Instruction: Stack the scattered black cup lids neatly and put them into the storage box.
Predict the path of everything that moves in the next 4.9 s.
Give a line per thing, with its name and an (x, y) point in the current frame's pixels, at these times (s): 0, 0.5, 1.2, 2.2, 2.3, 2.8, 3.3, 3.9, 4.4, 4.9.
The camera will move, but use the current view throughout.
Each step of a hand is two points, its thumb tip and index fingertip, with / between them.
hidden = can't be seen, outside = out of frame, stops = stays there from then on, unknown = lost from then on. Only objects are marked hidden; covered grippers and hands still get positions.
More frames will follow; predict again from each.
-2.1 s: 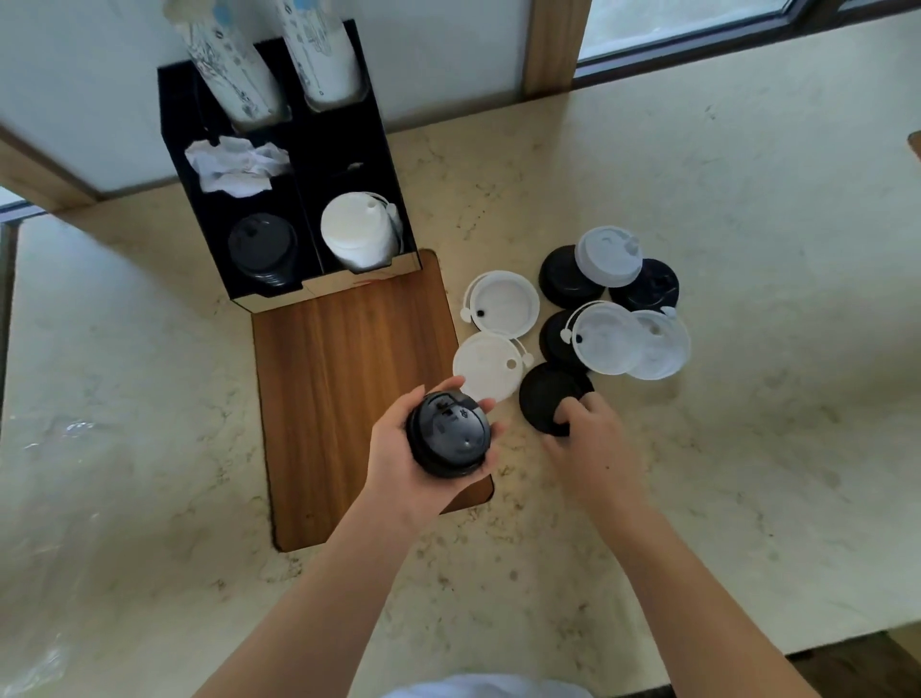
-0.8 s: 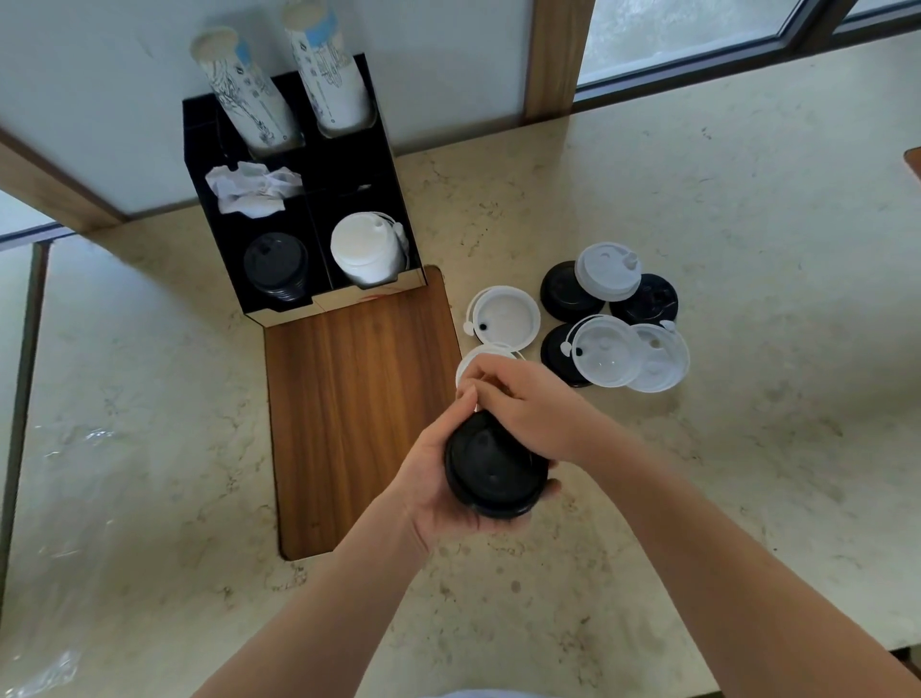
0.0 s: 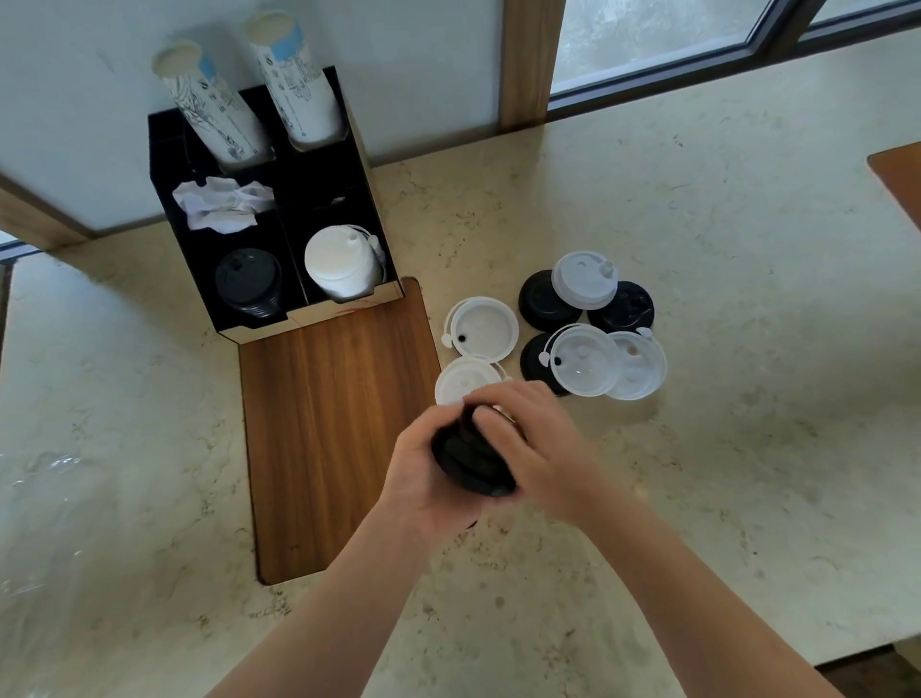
stack of black cup lids: (473, 455) (499, 434) (487, 436) (526, 294) (533, 291) (539, 327) (542, 346) (506, 372) (504, 391) (487, 395)
black cup lid: (476, 448) (505, 425) (491, 431) hidden hidden hidden hidden hidden hidden hidden
black cup lid: (623, 308) (623, 308) (623, 308) (612, 311) (612, 314) (588, 318) (593, 318) (517, 356) (509, 387) (555, 366)
left hand: (481, 409)/(514, 413) (468, 369)/(523, 392) (458, 381)/(513, 394) (553, 262)/(554, 280) (562, 258)/(557, 273) (564, 282)/(564, 301) (563, 296)/(573, 320) (475, 313)/(538, 341) (495, 329)/(528, 347) (478, 326)/(514, 342)
right hand: (477, 414)/(465, 408) (486, 475)/(513, 360) (465, 482)/(489, 387) (599, 309)/(640, 293) (596, 314)/(635, 307) (567, 338)/(604, 301) (588, 311)/(577, 295) (494, 406)/(532, 312) (515, 449)/(517, 311) (525, 418)/(544, 322)

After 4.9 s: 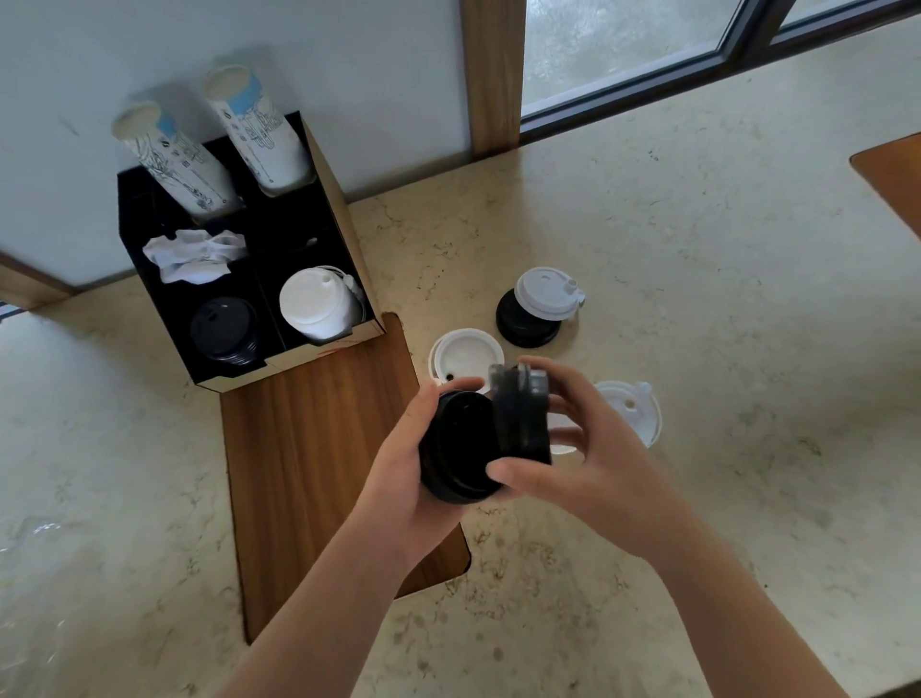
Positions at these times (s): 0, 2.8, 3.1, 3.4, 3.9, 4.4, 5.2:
stack of black cup lids: (459, 446) (483, 469) (443, 447) (445, 452) (446, 457) (442, 473) (455, 467)
black cup lid: (531, 388) (531, 388) (531, 388) (524, 402) (502, 398) (453, 457) hidden
white cup lid: (563, 432) (558, 414) (536, 508) stops
left hand: (442, 378)/(487, 385) (502, 452)/(506, 419) (459, 427)/(458, 400) (460, 421)/(462, 407) (460, 415)/(471, 402) (420, 423)/(479, 428) (498, 492)/(451, 408)
right hand: (492, 478)/(510, 369) (533, 389)/(548, 356) (541, 366)/(552, 359) (511, 448)/(529, 372) (462, 433)/(503, 354) (425, 527)/(463, 392) (474, 411)/(439, 477)

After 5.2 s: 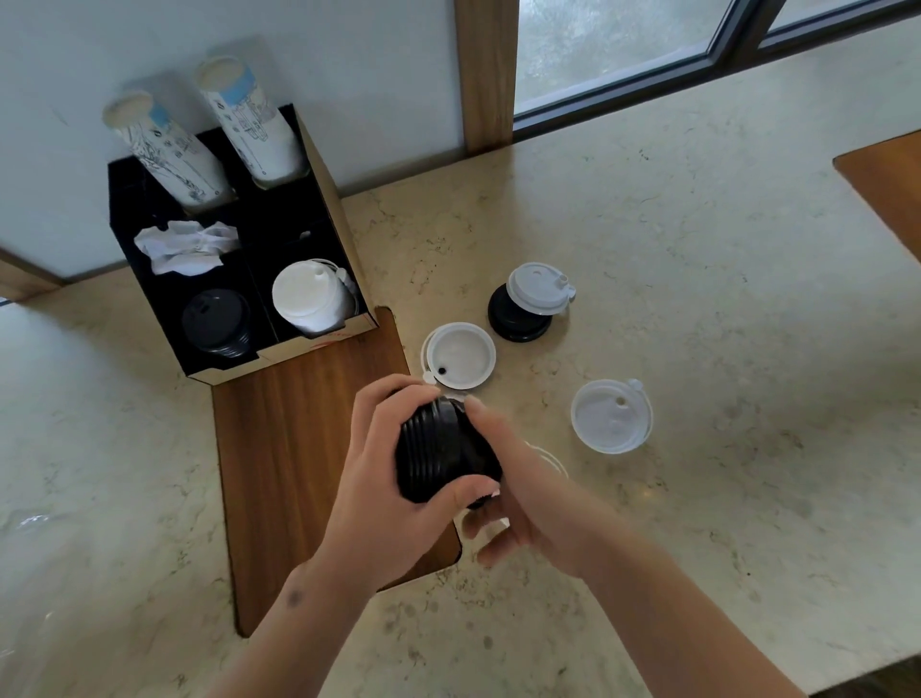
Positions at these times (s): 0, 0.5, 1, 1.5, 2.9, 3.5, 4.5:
stack of black cup lids: (445, 453) (464, 468) (423, 391) (409, 372) (388, 480) (409, 490) (378, 495)
black cup lid: (518, 314) (518, 314) (518, 314) (499, 274) (484, 435) (422, 478) (374, 504)
white cup lid: (538, 288) (538, 288) (538, 288) (545, 236) (552, 227) stops
left hand: (487, 477)/(441, 396) (515, 501)/(478, 412) (435, 361)/(430, 343) (387, 329)/(431, 329) (377, 421)/(420, 430) (407, 428)/(449, 440) (367, 385)/(437, 428)
right hand: (464, 400)/(429, 465) (470, 382)/(448, 519) (529, 350)/(536, 352) (497, 304)/(509, 255) (523, 391)/(436, 409) (455, 527)/(377, 410) (356, 515)/(332, 423)

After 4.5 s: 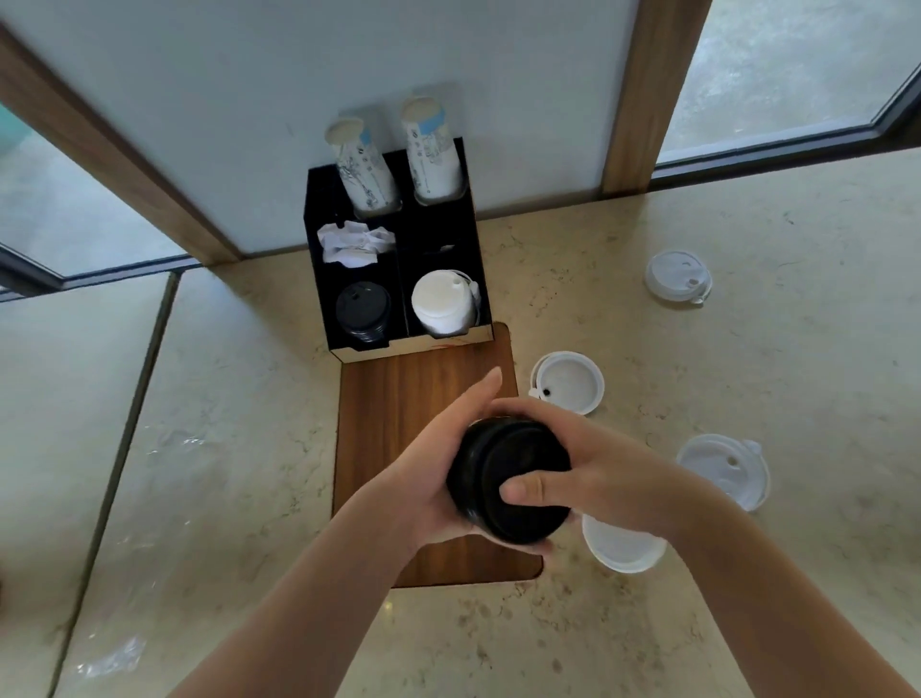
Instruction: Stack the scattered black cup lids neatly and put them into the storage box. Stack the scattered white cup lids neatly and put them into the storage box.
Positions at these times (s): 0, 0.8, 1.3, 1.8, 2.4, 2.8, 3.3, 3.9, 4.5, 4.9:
stack of black cup lids: (508, 479) (365, 349) (380, 380) (404, 357) (336, 291) (345, 296) stops
white cup lid: (552, 458) (552, 458) (552, 458) (552, 458) (552, 458) (552, 458) (552, 458) (552, 458) (541, 461) (508, 446)
left hand: (514, 381)/(558, 436) (338, 339)/(354, 344) (368, 360)/(385, 357) (386, 335)/(396, 345) (323, 286)/(329, 291) (320, 295)/(342, 315) (327, 291)/(332, 314) (496, 446)/(482, 425) (541, 422)/(540, 435) (513, 425)/(511, 407)
right hand: (497, 490)/(478, 408) (356, 344)/(375, 308) (382, 366)/(383, 346) (413, 334)/(411, 339) (340, 264)/(349, 287) (353, 276)/(364, 301) (358, 277)/(384, 304) (566, 433)/(574, 429) (556, 431)/(557, 434) (582, 369)/(612, 356)

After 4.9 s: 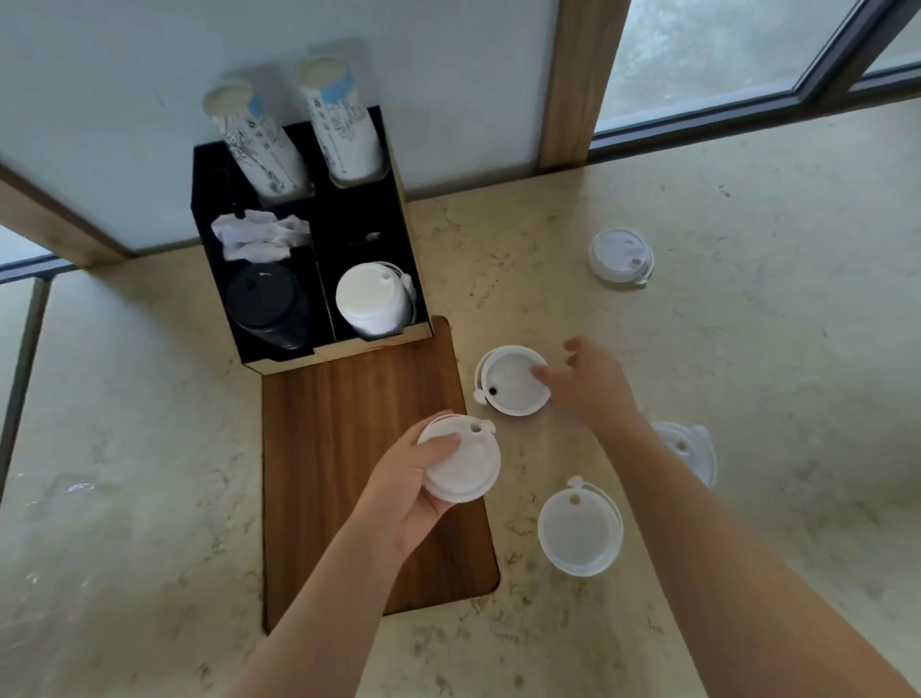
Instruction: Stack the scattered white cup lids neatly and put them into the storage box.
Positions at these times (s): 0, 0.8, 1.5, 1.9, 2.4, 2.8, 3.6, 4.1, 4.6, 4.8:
black cup lid: hidden (485, 398) (461, 426) (471, 423) (330, 315) (253, 296) stops
white cup lid: (459, 458) (434, 439) (424, 429) (424, 436) (306, 440) (240, 442) (250, 437) (314, 426) (476, 530) (475, 547)
white cup lid: (514, 380) (467, 407) (433, 417) (438, 431) (304, 431) (236, 432) (247, 429) (313, 419) (479, 525) (479, 542)
white cup lid: (580, 530) (580, 530) (580, 530) (580, 530) (580, 530) hidden hidden hidden (567, 521) (576, 511)
left hand: (461, 441)/(459, 417) (440, 427)/(436, 403) (421, 391)/(446, 391) (416, 396)/(440, 389) (250, 416)/(261, 395) (179, 429)/(199, 400) (193, 421)/(226, 396) (267, 405)/(280, 386) (460, 493)/(484, 491) (461, 511)/(476, 507)
right hand: (533, 368)/(563, 349) (475, 419)/(487, 375) (429, 466)/(472, 384) (445, 456)/(472, 376) (296, 337)/(340, 282) (225, 322)/(273, 257) (220, 305)/(263, 256) (314, 301)/(361, 256) (539, 559)/(586, 485) (553, 522)/(570, 488)

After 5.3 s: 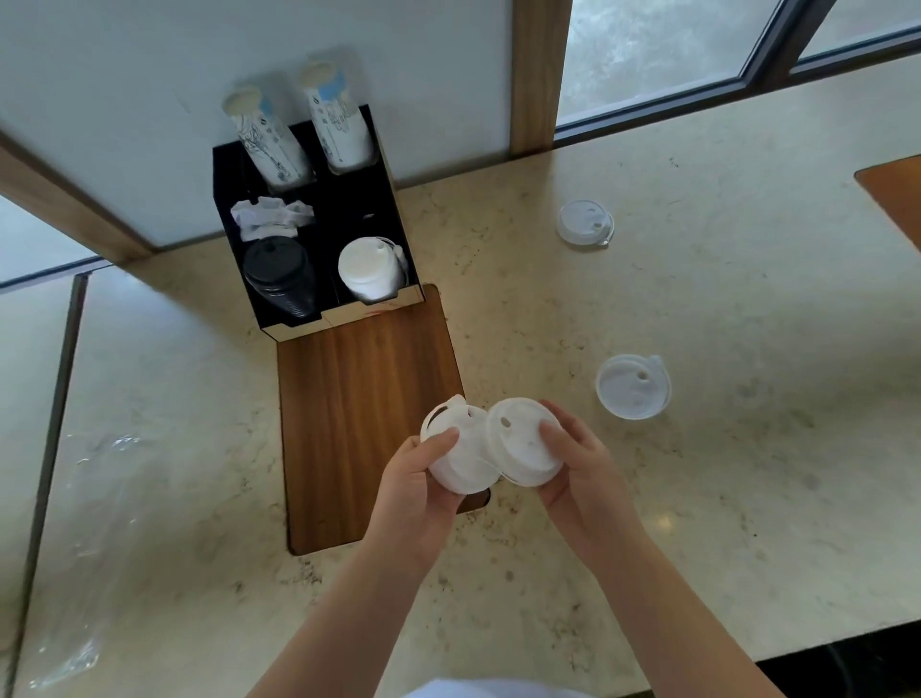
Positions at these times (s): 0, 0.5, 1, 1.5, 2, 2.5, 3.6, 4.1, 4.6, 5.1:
white cup lid: (459, 448) (456, 428) (471, 418) (474, 403) (507, 408) (528, 386) (522, 372) (524, 352) (528, 342) (527, 319)
white cup lid: (462, 445) (468, 431) (474, 416) hidden hidden hidden hidden hidden hidden hidden
white cup lid: (522, 440) (488, 439) (529, 401) (498, 396) (516, 403) (536, 382) hidden hidden hidden hidden
white cup lid: (633, 386) (633, 386) (633, 386) (633, 386) (633, 386) (625, 385) (546, 370) (549, 356) (547, 347) (537, 319)
left hand: (463, 432)/(455, 426) (460, 407)/(478, 403) (463, 407)/(475, 404) (480, 411)/(465, 416) (513, 386)/(512, 379) (529, 364)/(517, 354) (534, 344)/(530, 305) (572, 364)/(546, 303) (505, 291)/(542, 294) (539, 322)/(536, 289)
right hand: (539, 421)/(533, 407) (458, 471)/(512, 377) (499, 405)/(524, 359) (475, 380)/(495, 369) (509, 412)/(532, 362) (625, 389)/(657, 397) (515, 375)/(532, 334) (509, 382)/(549, 308) (503, 374)/(542, 295) (506, 339)/(530, 272)

